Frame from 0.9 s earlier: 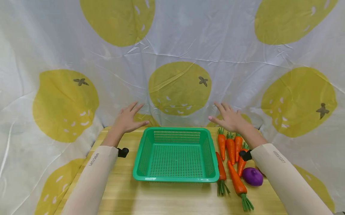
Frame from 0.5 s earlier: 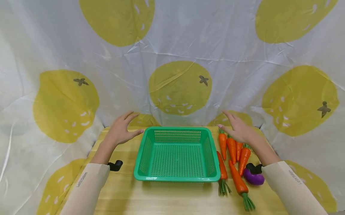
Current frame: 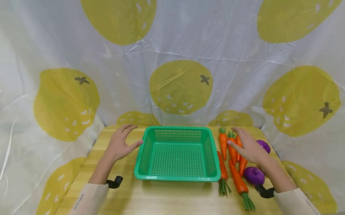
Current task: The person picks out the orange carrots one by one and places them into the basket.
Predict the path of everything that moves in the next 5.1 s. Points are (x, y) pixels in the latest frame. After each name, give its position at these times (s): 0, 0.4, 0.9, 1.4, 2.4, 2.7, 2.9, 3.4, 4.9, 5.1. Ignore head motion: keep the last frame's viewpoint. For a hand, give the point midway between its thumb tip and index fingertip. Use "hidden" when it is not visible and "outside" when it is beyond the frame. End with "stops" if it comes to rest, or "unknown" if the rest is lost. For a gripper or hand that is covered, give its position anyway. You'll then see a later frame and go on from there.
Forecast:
orange toy carrot: (239, 182) (239, 182) (239, 182) (236, 179) (237, 170) (235, 162) (231, 157) (216, 150) (161, 146) (159, 146)
left hand: (136, 135) (137, 145) (140, 148) stops
right hand: (227, 135) (228, 152) (228, 170) (228, 179) (232, 169) (230, 160) (226, 155) (212, 149) (156, 145) (154, 146)

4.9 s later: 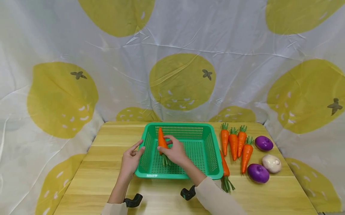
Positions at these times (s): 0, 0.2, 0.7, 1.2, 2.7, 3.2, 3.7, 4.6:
orange toy carrot: (162, 143) (160, 143) (158, 148) (155, 151) (153, 153) stops
right hand: (156, 143) (154, 143) (153, 149) (151, 150) (174, 141) (204, 134) (220, 140) (218, 159)

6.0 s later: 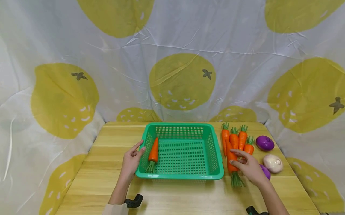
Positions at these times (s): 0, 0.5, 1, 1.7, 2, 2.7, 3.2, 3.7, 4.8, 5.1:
orange toy carrot: (232, 161) (229, 151) (212, 144) (182, 145) (173, 144) (164, 147) (162, 151) (162, 152) (164, 153) (164, 153)
right hand: (227, 156) (226, 146) (209, 140) (178, 142) (168, 141) (158, 144) (156, 148) (157, 148) (173, 141) (185, 138)

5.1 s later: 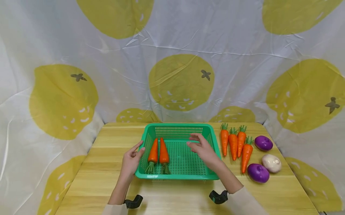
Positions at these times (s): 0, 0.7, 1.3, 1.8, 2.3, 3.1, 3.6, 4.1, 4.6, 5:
orange toy carrot: (246, 155) (246, 155) (246, 155) (246, 155) (246, 155) (245, 155) (248, 150) (240, 143) (221, 140) (202, 141)
right hand: (185, 138) (228, 131) (248, 138) (247, 143) (243, 145) (239, 148) (241, 142) (238, 133) (218, 129) (198, 130)

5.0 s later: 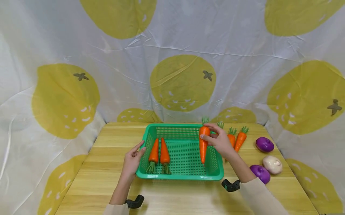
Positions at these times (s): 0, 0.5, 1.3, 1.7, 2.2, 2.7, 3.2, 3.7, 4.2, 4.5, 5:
orange toy carrot: (204, 141) (187, 144) (178, 152) (176, 153) (174, 156) stops
right hand: (199, 130) (183, 134) (170, 143) (169, 145) (168, 150) (169, 149) (175, 143) (195, 142) (222, 134) (233, 130) (238, 128)

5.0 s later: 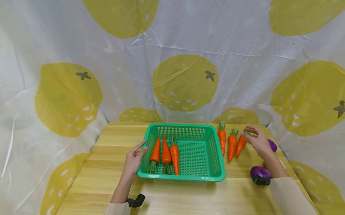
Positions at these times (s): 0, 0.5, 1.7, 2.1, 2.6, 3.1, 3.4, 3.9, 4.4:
orange toy carrot: (242, 143) (242, 143) (243, 143) (242, 140) (233, 139) (205, 144) (193, 147) (186, 150) (185, 153)
right hand: (241, 129) (240, 130) (240, 136) (239, 132) (230, 129) (201, 133) (188, 136) (181, 140) (179, 143)

